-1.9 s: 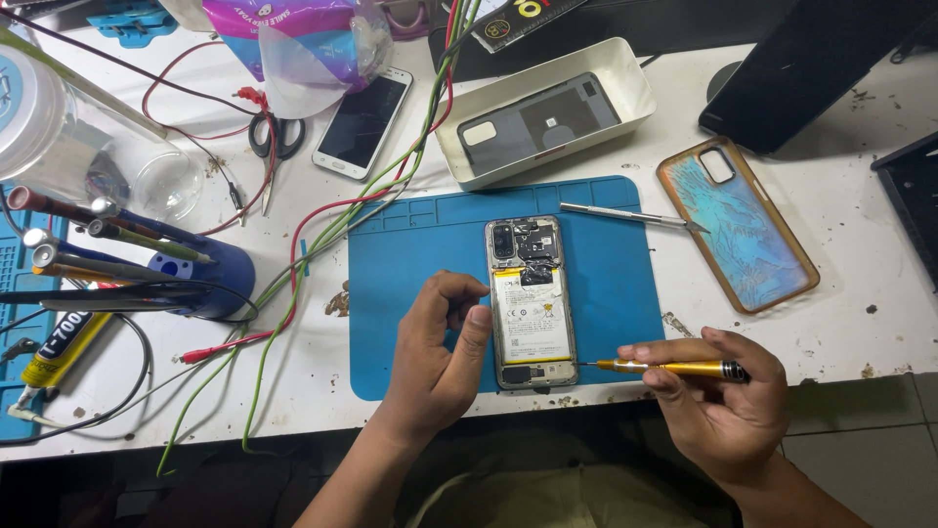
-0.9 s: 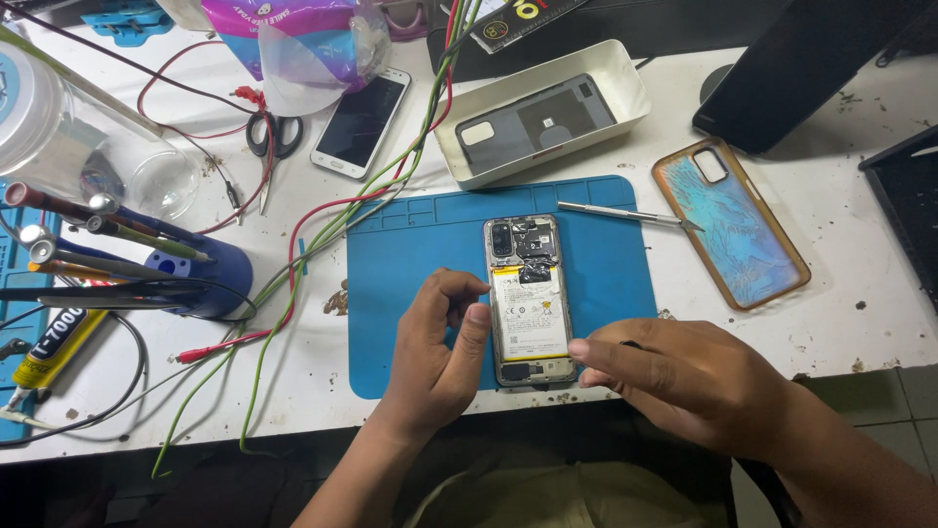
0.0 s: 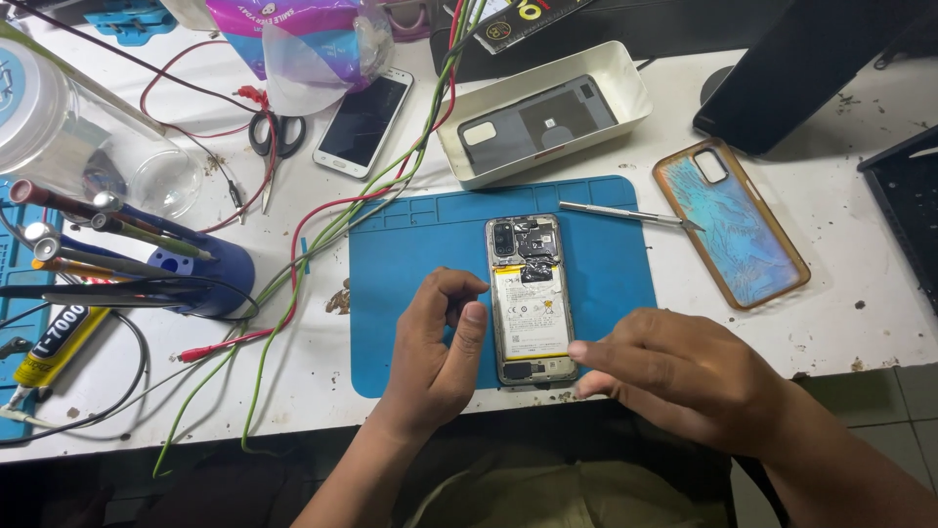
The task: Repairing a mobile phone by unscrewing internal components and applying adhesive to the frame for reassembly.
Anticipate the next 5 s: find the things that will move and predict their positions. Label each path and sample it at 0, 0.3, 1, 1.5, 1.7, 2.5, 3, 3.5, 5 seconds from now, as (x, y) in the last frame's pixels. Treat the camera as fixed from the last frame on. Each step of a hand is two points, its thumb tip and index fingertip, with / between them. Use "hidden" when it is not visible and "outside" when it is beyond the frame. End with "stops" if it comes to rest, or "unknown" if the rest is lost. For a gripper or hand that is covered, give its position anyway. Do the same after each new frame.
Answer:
gold precision screwdriver: (602, 359) (597, 362) (608, 359) (601, 359) (593, 359) (612, 359) (663, 346) (703, 313) (647, 438)
left hand: (478, 310)/(482, 295) (476, 311)/(481, 296) (473, 311)/(480, 295) (474, 309)/(479, 294) (472, 310)/(479, 294) (414, 284)/(423, 278) (399, 231)/(393, 241) (386, 237)/(399, 258) (541, 364)/(543, 364)
right hand: (599, 397)/(586, 355) (597, 396)/(587, 342) (597, 395)/(594, 328) (602, 393)/(593, 338) (608, 399)/(590, 340) (607, 389)/(607, 327) (649, 375)/(675, 296) (705, 322)/(751, 253) (650, 478)/(665, 452)

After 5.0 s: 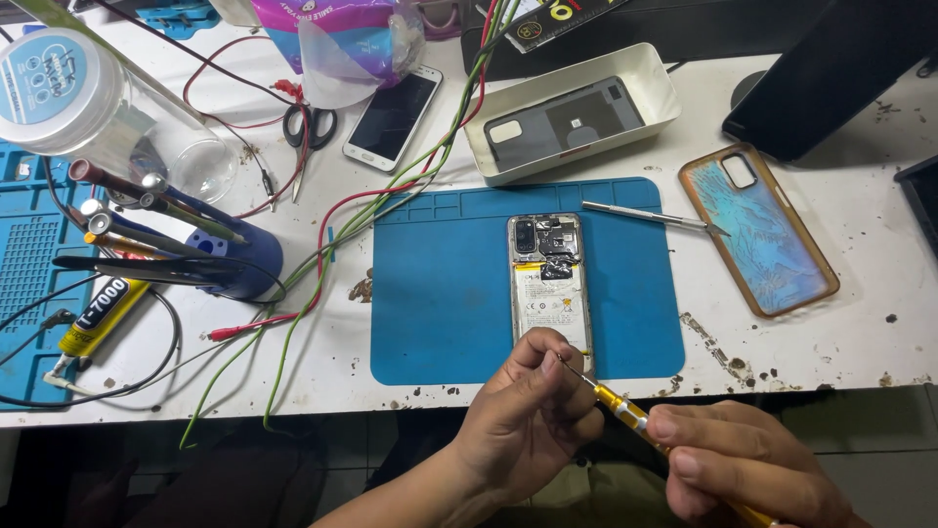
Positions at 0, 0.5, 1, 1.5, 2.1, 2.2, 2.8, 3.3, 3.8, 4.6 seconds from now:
gold precision screwdriver: (663, 437) (667, 446) (667, 449) (713, 449) (634, 439) (631, 436) (611, 439) (673, 407) (644, 358) (666, 376)
left hand: (558, 359)/(560, 359) (566, 364)/(567, 368) (571, 371)/(571, 375) (544, 370)/(548, 376) (554, 408)/(555, 405) (552, 408)/(556, 405) (550, 401)/(549, 391) (520, 369)/(512, 369) (504, 372)/(513, 372) (504, 378)/(512, 375)
right hand: (663, 478)/(680, 451) (672, 491)/(688, 464) (673, 498)/(689, 467) (703, 479)/(774, 442) (586, 452)/(570, 408) (577, 437)/(567, 405) (567, 441)/(561, 394) (674, 423)/(641, 419) (705, 376)/(641, 361) (739, 407)/(666, 391)

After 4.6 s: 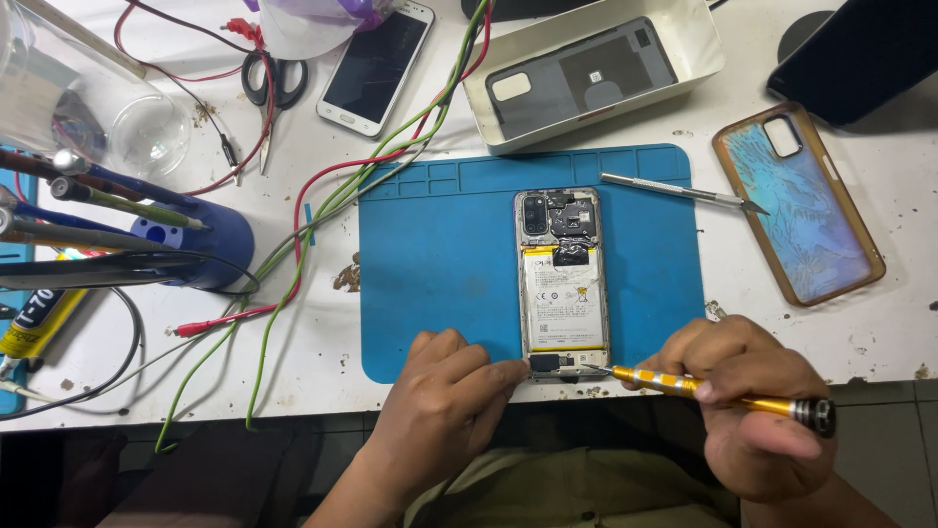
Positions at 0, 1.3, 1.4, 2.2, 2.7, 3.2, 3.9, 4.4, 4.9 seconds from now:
gold precision screwdriver: (706, 390) (678, 382) (679, 383) (677, 382) (686, 380) (686, 377) (689, 377) (659, 374) (597, 388)
left hand: (511, 376)/(521, 373) (512, 377)/(522, 368) (514, 376)/(522, 367) (517, 380)/(525, 371) (517, 378)/(527, 363) (509, 376)/(516, 372) (512, 383)/(526, 369) (529, 385)/(519, 366) (525, 379)/(524, 360)
right hand: (805, 441)/(701, 401) (744, 414)/(673, 389) (747, 415)/(670, 388) (745, 412)/(672, 388) (760, 412)/(676, 387) (757, 405)/(676, 385) (758, 406)/(679, 386) (665, 394)/(653, 380) (595, 413)/(582, 382)

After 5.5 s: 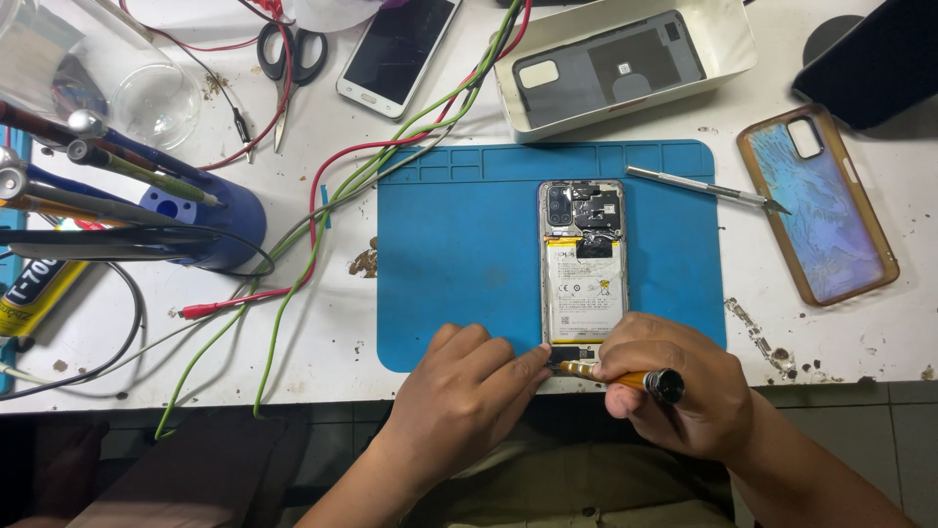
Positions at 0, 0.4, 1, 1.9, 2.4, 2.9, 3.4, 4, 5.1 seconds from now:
gold precision screwdriver: (616, 375) (621, 376) (617, 375) (598, 394) (583, 402) (582, 403) (584, 398) (589, 398) (592, 390)
left hand: (545, 371)/(544, 352) (543, 372)/(544, 352) (544, 372)/(543, 354) (548, 372)/(540, 343) (539, 363)/(535, 356) (548, 370)/(545, 346) (544, 357)/(521, 376) (541, 358)/(532, 366) (542, 369)/(546, 354)
right hand: (613, 401)/(602, 373) (619, 400)/(607, 372) (618, 401)/(605, 372) (592, 427)/(566, 402) (598, 442)/(563, 412) (585, 477)/(558, 415) (607, 504)/(563, 408) (584, 467)/(565, 413) (581, 419)/(577, 403)

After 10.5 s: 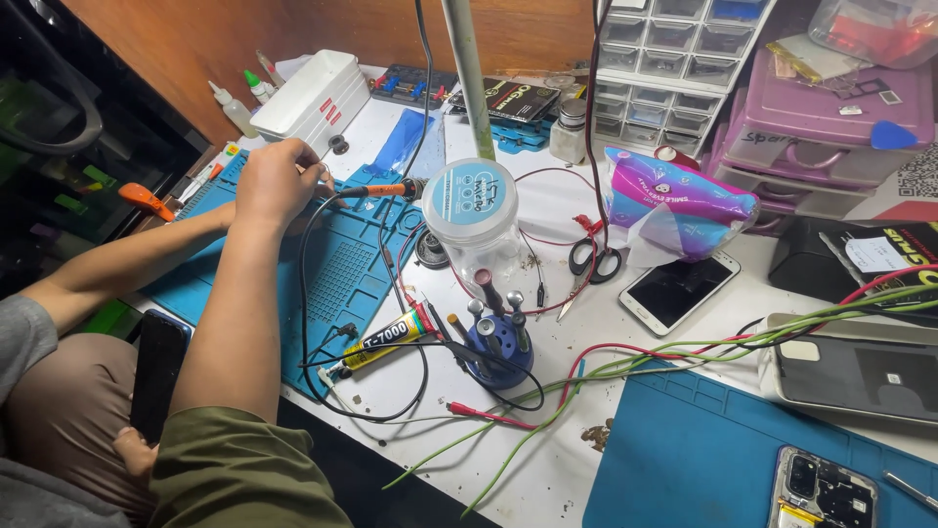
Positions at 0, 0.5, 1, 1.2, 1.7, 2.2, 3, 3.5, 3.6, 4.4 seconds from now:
left hand: (316, 170)/(314, 164) (315, 166)/(321, 157) (218, 327)/(240, 365) (284, 397)/(278, 408) outside outside outside outside outside outside

